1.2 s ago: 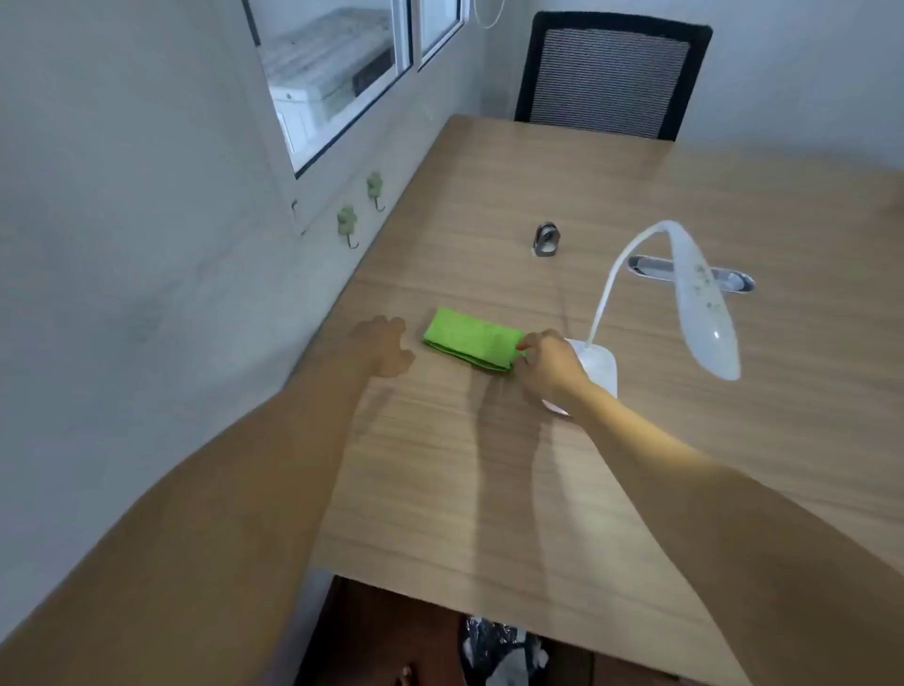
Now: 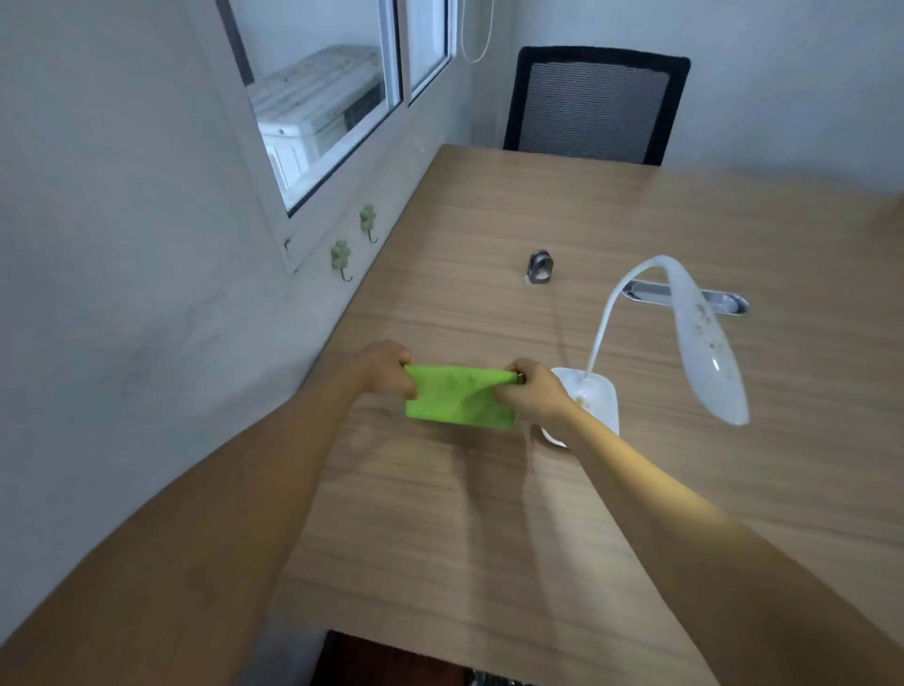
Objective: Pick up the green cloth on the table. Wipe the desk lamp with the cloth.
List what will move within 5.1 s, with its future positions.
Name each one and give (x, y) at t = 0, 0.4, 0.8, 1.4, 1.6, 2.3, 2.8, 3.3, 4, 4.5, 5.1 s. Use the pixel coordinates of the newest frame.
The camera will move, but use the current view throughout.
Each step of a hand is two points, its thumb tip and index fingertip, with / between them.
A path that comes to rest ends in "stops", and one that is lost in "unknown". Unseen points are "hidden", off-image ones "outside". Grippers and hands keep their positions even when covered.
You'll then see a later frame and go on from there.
green cloth: (460, 395) (507, 438) (554, 454) (739, 407) (839, 349) (720, 339) (790, 458) (725, 386) (708, 342) (779, 371) (747, 520)
left hand: (412, 395)/(403, 388) (451, 445)/(450, 444) (513, 488)/(514, 478) (567, 344)/(541, 344) (640, 255)/(628, 257) (674, 264)/(661, 257) (674, 260)/(654, 253) (677, 263)/(673, 262) (679, 268)/(678, 264) (670, 266)/(670, 261) (670, 265)/(660, 259)
right hand: (502, 390)/(500, 383) (542, 419)/(551, 417) (558, 437)/(550, 435) (735, 418)/(729, 402) (861, 367)/(805, 327) (826, 382)/(734, 328) outside/(823, 441) (836, 430)/(738, 377) (815, 375)/(716, 336) (900, 412)/(802, 357) (846, 538)/(758, 505)

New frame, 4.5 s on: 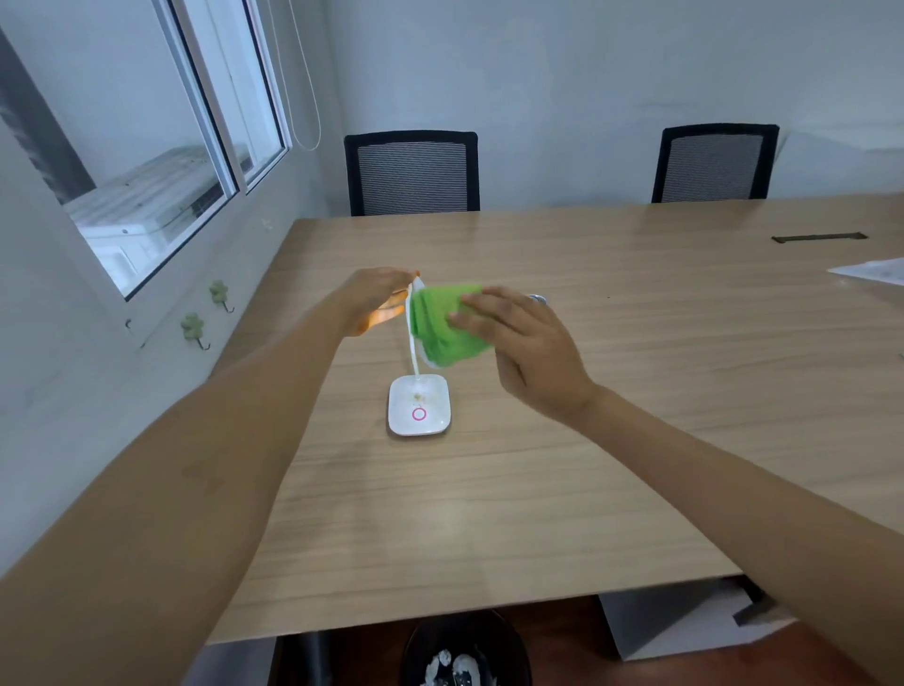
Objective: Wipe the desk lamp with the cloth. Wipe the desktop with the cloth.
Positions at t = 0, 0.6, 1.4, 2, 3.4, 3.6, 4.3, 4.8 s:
green cloth: (448, 322) (462, 419) (416, 392) (410, 398) (398, 408) (398, 446) (422, 402) (422, 428)
left hand: (418, 278)/(422, 275) (418, 278)/(419, 276) (345, 459)/(331, 435) stops
right hand: (507, 329)/(459, 312) (513, 411)/(467, 408) (444, 397)/(423, 383) (440, 398)/(414, 386) (406, 417)/(401, 419) (416, 454)/(411, 463) (452, 417)/(431, 400) (461, 454)/(433, 428)

